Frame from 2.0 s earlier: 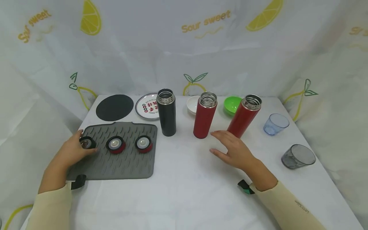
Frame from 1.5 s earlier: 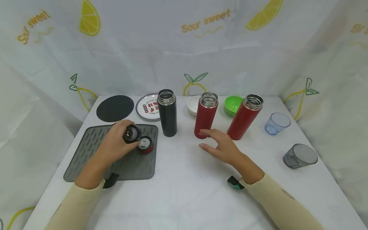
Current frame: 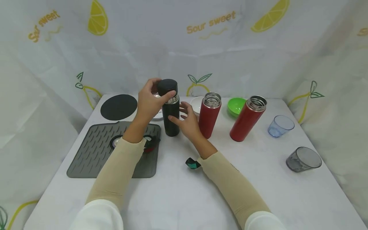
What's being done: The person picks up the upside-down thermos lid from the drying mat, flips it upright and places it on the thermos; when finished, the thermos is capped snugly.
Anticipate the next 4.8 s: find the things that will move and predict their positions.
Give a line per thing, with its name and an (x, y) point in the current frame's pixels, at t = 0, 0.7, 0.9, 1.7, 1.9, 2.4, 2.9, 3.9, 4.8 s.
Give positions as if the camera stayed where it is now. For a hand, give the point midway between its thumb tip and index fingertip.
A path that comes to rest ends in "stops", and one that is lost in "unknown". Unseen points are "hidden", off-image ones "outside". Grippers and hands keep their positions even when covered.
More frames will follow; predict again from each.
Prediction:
red thermos lid with steel top: (116, 142) (116, 142) (116, 142) (116, 142) (116, 142) (116, 142) (116, 142) (120, 142) (192, 134)
left hand: (172, 85) (174, 90) (172, 91) (174, 90) (165, 93) (172, 90) (176, 90) (129, 139) (198, 134)
right hand: (180, 109) (177, 110) (176, 110) (176, 110) (176, 110) (177, 110) (176, 110) (177, 115) (196, 131)

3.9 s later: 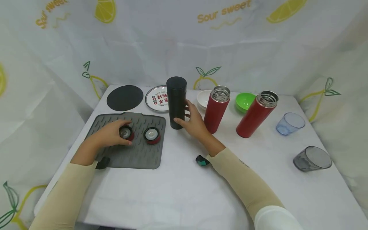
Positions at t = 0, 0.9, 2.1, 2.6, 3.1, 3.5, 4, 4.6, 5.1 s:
red thermos lid with steel top: (126, 134) (199, 129) (224, 87) (223, 89) stops
left hand: (135, 132) (204, 129) (227, 87) (226, 89) (221, 88) (226, 90) (218, 89) (229, 87) (224, 91)
right hand: (183, 109) (203, 126) (222, 107) stops

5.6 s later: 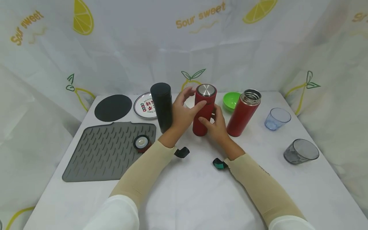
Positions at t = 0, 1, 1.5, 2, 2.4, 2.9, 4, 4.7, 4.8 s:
red thermos lid with steel top: (142, 144) (142, 144) (142, 144) (142, 144) (142, 144) (140, 144) (201, 139) (199, 131) (199, 130)
left hand: (203, 93) (206, 91) (214, 91) (213, 92) (183, 112) (145, 142) (206, 138) (203, 123) (204, 122)
right hand: (209, 109) (208, 109) (209, 110) (209, 108) (208, 109) (214, 115) (207, 138) (208, 129) (209, 129)

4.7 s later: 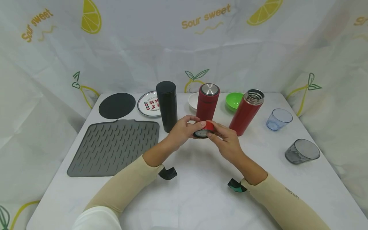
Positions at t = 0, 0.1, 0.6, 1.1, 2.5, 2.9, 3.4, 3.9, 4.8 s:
red thermos lid with steel top: (204, 129) (204, 128) (234, 108) (259, 90) (256, 92) stops
left hand: (207, 121) (208, 121) (240, 105) (265, 88) (264, 91) (263, 92) stops
right hand: (212, 127) (213, 127) (255, 110) (257, 103) (255, 105) stops

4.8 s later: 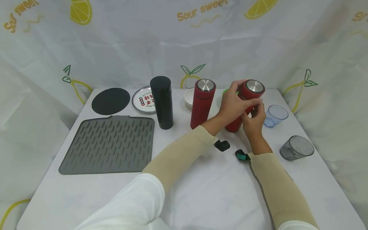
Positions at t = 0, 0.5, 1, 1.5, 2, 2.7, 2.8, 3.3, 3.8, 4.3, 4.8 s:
left hand: (258, 89) (257, 88) (252, 87) (260, 85) (259, 85) (263, 83) (260, 83) (259, 85) (251, 89) (256, 86) (260, 87)

